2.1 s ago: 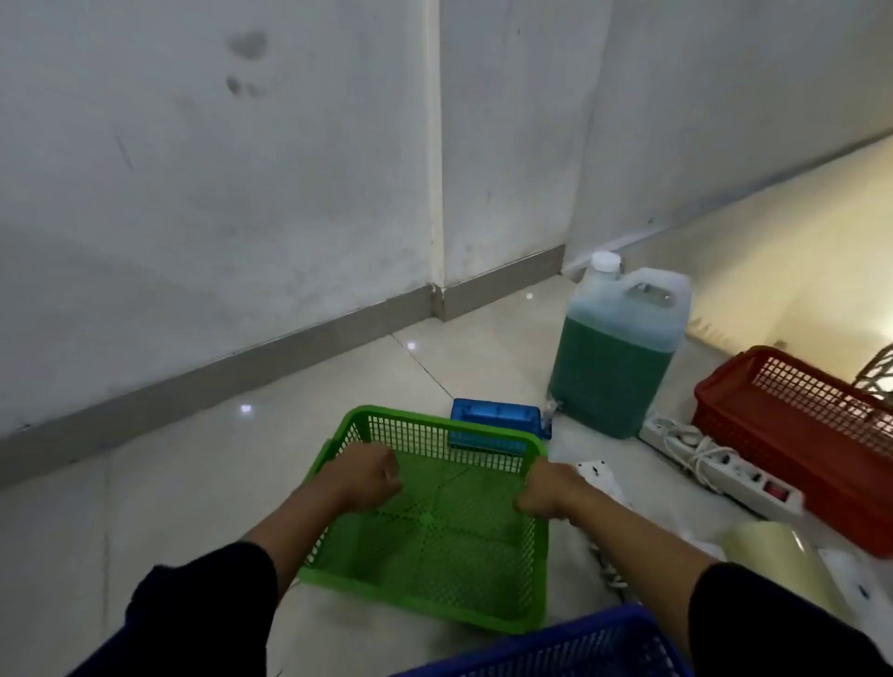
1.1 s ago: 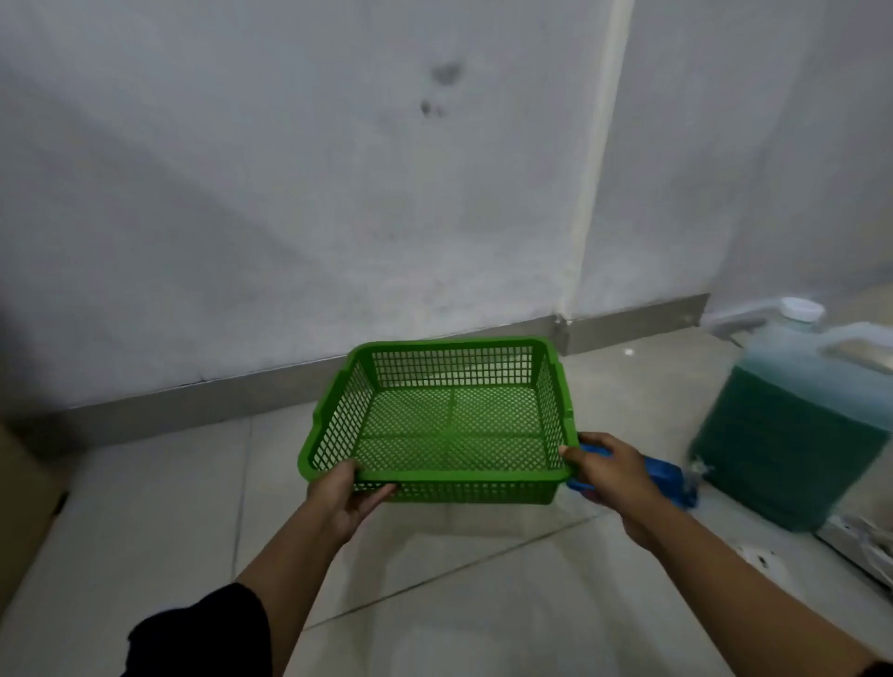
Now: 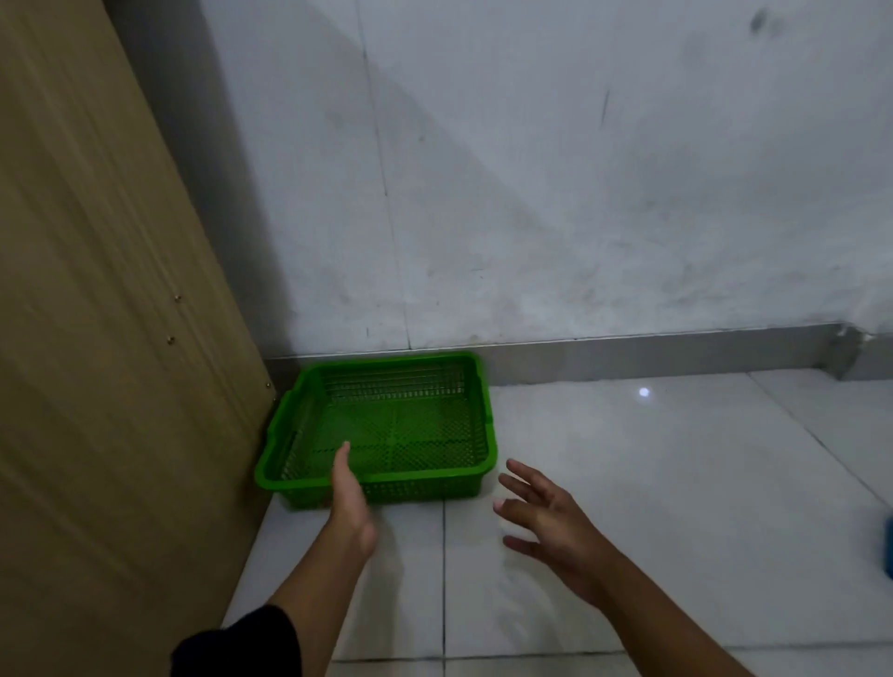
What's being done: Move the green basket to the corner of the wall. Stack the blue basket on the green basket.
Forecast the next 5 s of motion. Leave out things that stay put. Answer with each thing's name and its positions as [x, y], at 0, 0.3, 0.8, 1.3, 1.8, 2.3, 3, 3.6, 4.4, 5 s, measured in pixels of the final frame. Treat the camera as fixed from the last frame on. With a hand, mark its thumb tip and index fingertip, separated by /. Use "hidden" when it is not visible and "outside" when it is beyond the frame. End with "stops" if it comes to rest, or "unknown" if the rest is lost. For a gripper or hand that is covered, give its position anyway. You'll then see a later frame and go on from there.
green plastic basket: [380, 430] [380, 430] [380, 430] [380, 430] [380, 430] [380, 430] [380, 430] [380, 430] [453, 501] [378, 488]
blue plastic basket: hidden hidden outside outside outside [891, 661] [493, 380] [378, 406] [436, 424] [395, 417]
left hand: [358, 437]/[368, 452] [595, 479]/[561, 464] outside outside outside [712, 561]/[702, 574] [363, 456]/[357, 479] [289, 452]/[228, 441] [354, 480]/[311, 481] [583, 441]/[533, 438]
right hand: [496, 505]/[504, 461] [666, 555]/[650, 543] outside outside outside outside [662, 451]/[652, 430] [492, 435]/[487, 424] [537, 459]/[539, 434] [702, 485]/[689, 479]

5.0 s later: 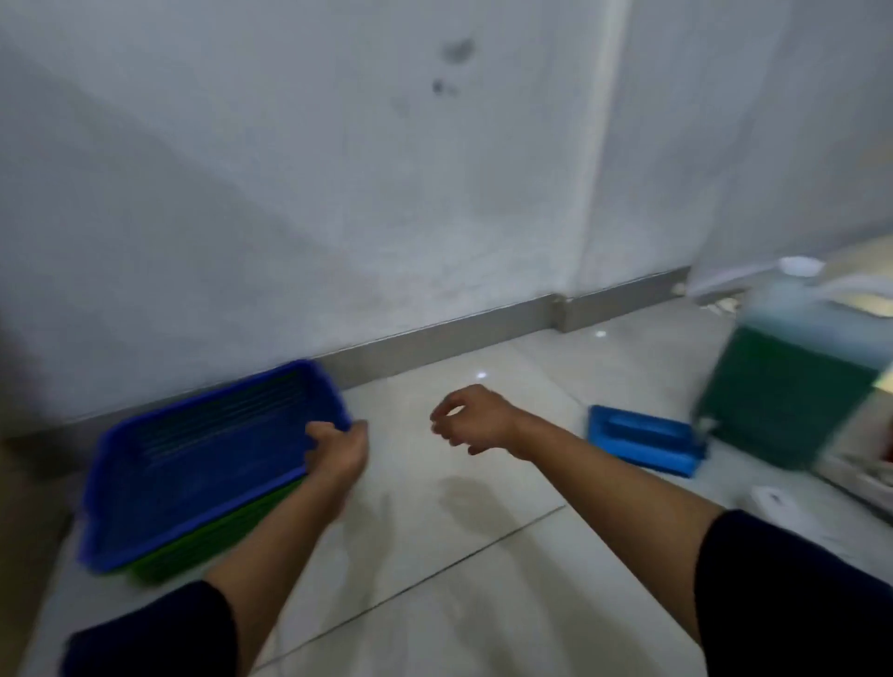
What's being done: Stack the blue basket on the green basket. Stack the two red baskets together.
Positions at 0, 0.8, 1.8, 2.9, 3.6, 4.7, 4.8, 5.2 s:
red plastic basket: outside outside outside [579, 316] [536, 361] stops
left hand: [360, 418]/[325, 428] outside outside [549, 360]/[563, 365] [525, 362]/[545, 394] outside outside outside
right hand: [433, 422]/[431, 422] outside outside [620, 320]/[616, 322] [575, 370]/[576, 366] outside outside outside

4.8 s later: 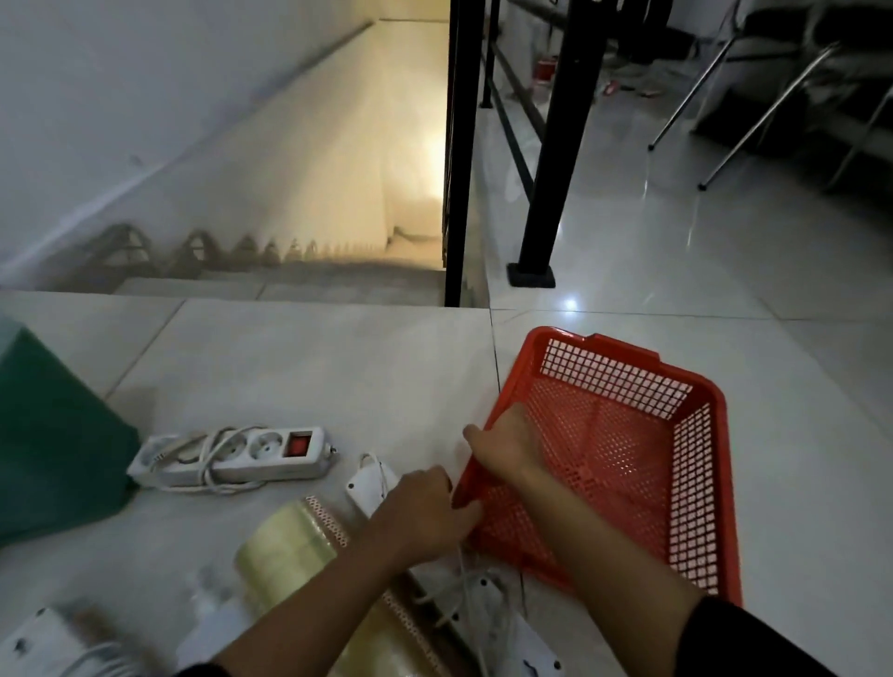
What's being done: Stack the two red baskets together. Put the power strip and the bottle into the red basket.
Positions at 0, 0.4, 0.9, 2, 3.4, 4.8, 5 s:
red plastic basket: [614, 468] [534, 399] [346, 335] hidden hidden hidden hidden
white power strip with thickly coiled cord: [63, 653] [63, 653] [63, 653] [63, 653] hidden outside outside
left hand: [486, 501]/[461, 506] [407, 460]/[420, 475] [275, 343]/[281, 374] unknown
right hand: [466, 427]/[510, 410] [433, 413]/[443, 374] [317, 411]/[315, 359] unknown

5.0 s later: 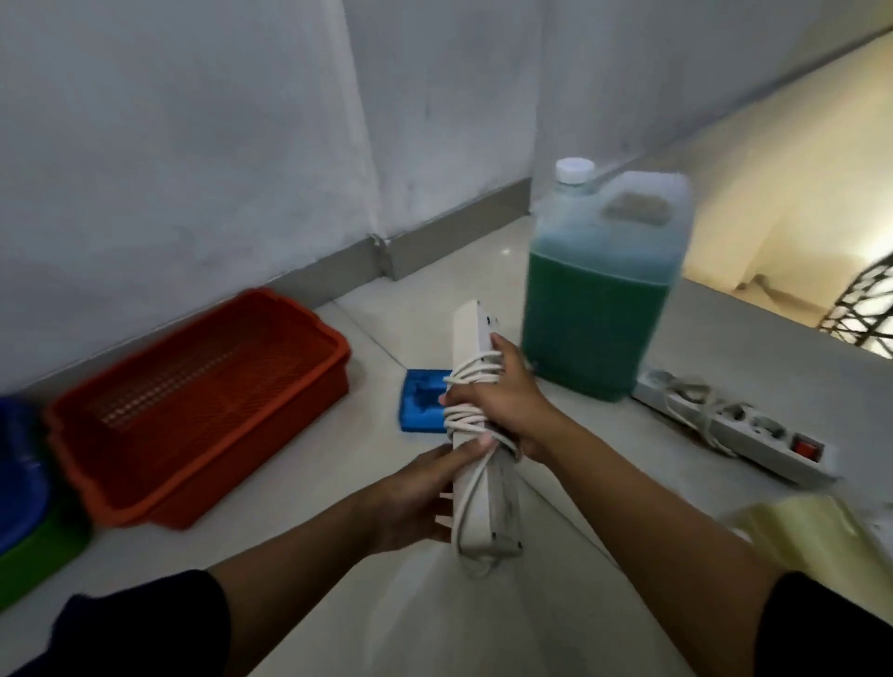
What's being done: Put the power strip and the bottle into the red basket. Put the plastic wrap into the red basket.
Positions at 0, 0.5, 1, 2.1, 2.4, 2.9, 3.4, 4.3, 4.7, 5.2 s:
white power strip with thickly coiled cord: [481, 426] [217, 348] [245, 411] [257, 402] stops
white pump bottle: [741, 565] [741, 565] [741, 565] [741, 565] [711, 588] [537, 477] [256, 342] [199, 400] [169, 423] [169, 423]
yellowish roll of plastic wrap: [823, 558] [823, 558] [823, 558] [823, 558] [823, 558] [823, 558] [823, 558] [823, 558] [823, 558] outside
left hand: [497, 433]/[497, 455] [254, 392]/[233, 352] [221, 445]/[221, 407] [644, 528]/[611, 492] [628, 531]/[597, 504] [580, 499]/[521, 445] [278, 392]/[230, 327] [170, 452]/[177, 394] [399, 384]/[400, 340] [741, 547]/[725, 488]
right hand: [436, 403]/[486, 329] [298, 368]/[326, 321] [316, 410]/[335, 379] [671, 559]/[697, 500] [672, 590]/[704, 543] [497, 422]/[538, 383] [335, 365]/[359, 353] [323, 421]/[334, 413] [422, 408]/[444, 393] [759, 515]/[841, 491]

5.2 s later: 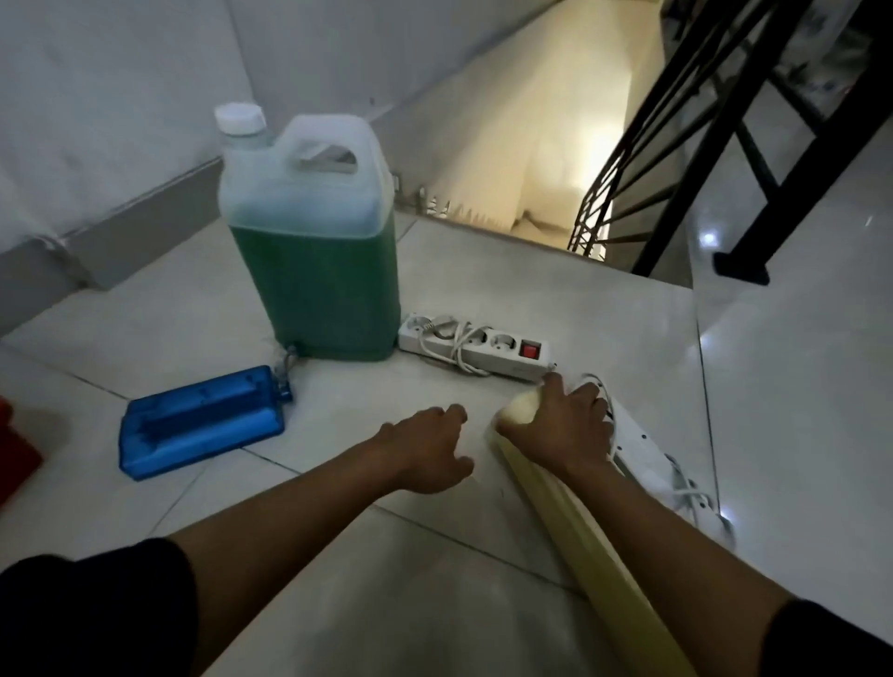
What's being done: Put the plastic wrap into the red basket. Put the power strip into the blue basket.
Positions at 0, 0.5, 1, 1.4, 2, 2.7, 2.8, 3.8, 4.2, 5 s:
yellowish roll of plastic wrap: [593, 544] [534, 544] [75, 549] outside outside outside outside stops
long white power strip with loosely wrapped cord: [659, 468] [659, 468] hidden hidden hidden hidden hidden [640, 456] [590, 470] outside
left hand: [478, 460]/[467, 410] [403, 503]/[391, 472] [41, 583]/[34, 533] outside outside outside outside [450, 433]/[440, 397] [426, 453]/[415, 420] outside
right hand: [495, 423]/[547, 378] [420, 472]/[467, 371] outside/[61, 295] outside outside outside outside [565, 472]/[575, 400] [531, 467]/[555, 414] outside

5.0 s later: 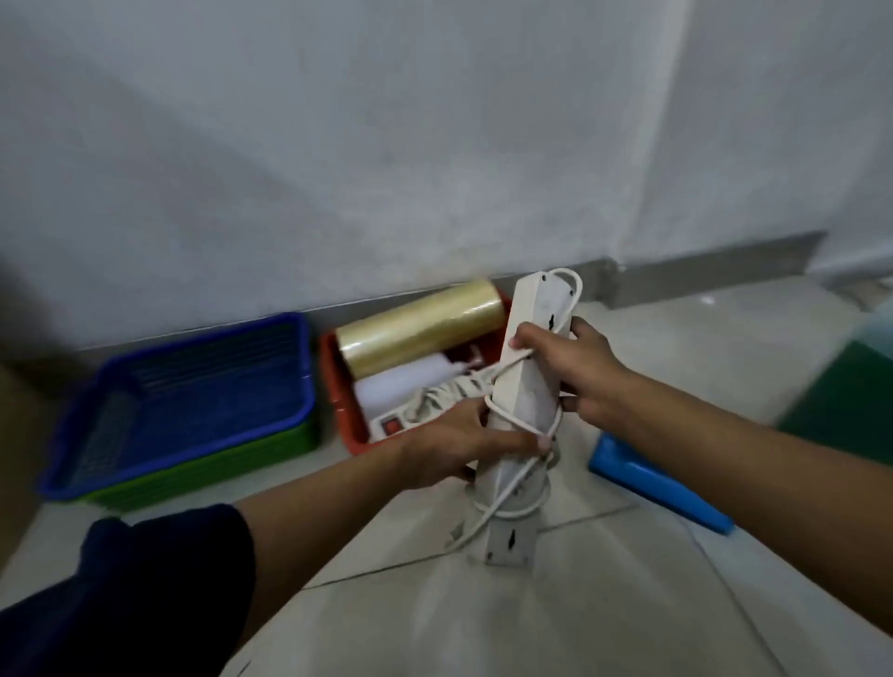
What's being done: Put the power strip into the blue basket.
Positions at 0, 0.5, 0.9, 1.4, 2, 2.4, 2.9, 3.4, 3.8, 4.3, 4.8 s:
long white power strip with loosely wrapped cord: [523, 416] [193, 349] [207, 412] [198, 434] [207, 434] stops
short white power strip with red switch: outside outside outside outside outside outside outside outside [690, 498] [277, 348] [205, 385]
left hand: [553, 450]/[536, 413] [187, 392]/[162, 346] [172, 440]/[182, 391] [194, 414]/[195, 406] [608, 379]/[597, 360] [732, 514]/[722, 482] [796, 563]/[796, 528] [740, 522]/[746, 492] [592, 500]/[614, 414] [247, 396]/[236, 335] [177, 418]/[161, 369]
right hand: [514, 337]/[530, 325] [252, 345]/[279, 362] [266, 387]/[279, 393] [285, 396]/[291, 399] [605, 409]/[614, 394] [878, 558]/outside outside outside [619, 507]/[605, 472] [308, 370]/[303, 294] [259, 426]/[255, 380]

